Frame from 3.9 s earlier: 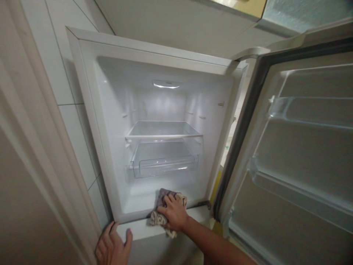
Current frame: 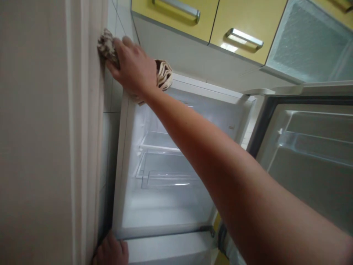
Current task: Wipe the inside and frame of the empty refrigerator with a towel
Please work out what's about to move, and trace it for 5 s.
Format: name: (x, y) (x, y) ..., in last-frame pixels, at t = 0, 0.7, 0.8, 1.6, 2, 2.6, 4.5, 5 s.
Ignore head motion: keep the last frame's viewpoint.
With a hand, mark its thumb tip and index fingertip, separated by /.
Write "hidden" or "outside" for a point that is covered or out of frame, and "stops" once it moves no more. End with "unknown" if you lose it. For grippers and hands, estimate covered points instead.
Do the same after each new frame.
brown and cream patterned towel: (137, 68) (131, 132) (131, 138) (126, 172) (124, 186) (122, 203) (148, 230) (188, 235)
left hand: (120, 240)/(110, 233) (119, 241)/(109, 232) (119, 241)/(109, 233) (118, 241)/(109, 233) (118, 241)/(109, 232) (118, 243)/(110, 235) (113, 252)/(104, 243) unknown
right hand: (110, 51)/(124, 50) (103, 138)/(114, 130) (102, 147)/(113, 138) (99, 192)/(109, 178) (99, 208)/(109, 195) (97, 230)/(108, 217) (130, 242)/(135, 241) (168, 246)/(173, 234)

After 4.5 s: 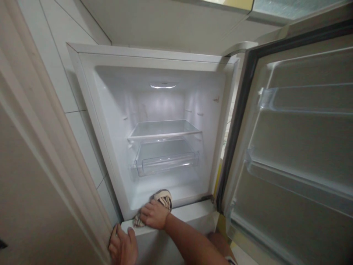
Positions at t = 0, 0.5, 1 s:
brown and cream patterned towel: (154, 208) (191, 206) (175, 209)
right hand: (140, 219)/(144, 218) (174, 217)/(178, 207) (160, 220)/(162, 212)

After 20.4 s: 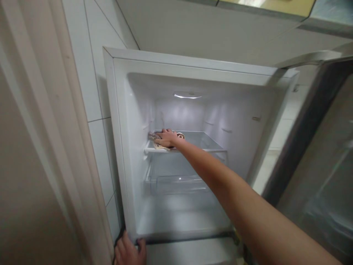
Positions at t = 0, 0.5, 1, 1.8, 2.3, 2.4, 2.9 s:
brown and cream patterned towel: (164, 140) (187, 177) outside outside outside outside outside
left hand: (136, 237)/(124, 231) (138, 238)/(124, 233) outside outside outside outside outside
right hand: (154, 141)/(154, 135) (196, 162)/(181, 167) outside outside/(261, 260) outside outside outside

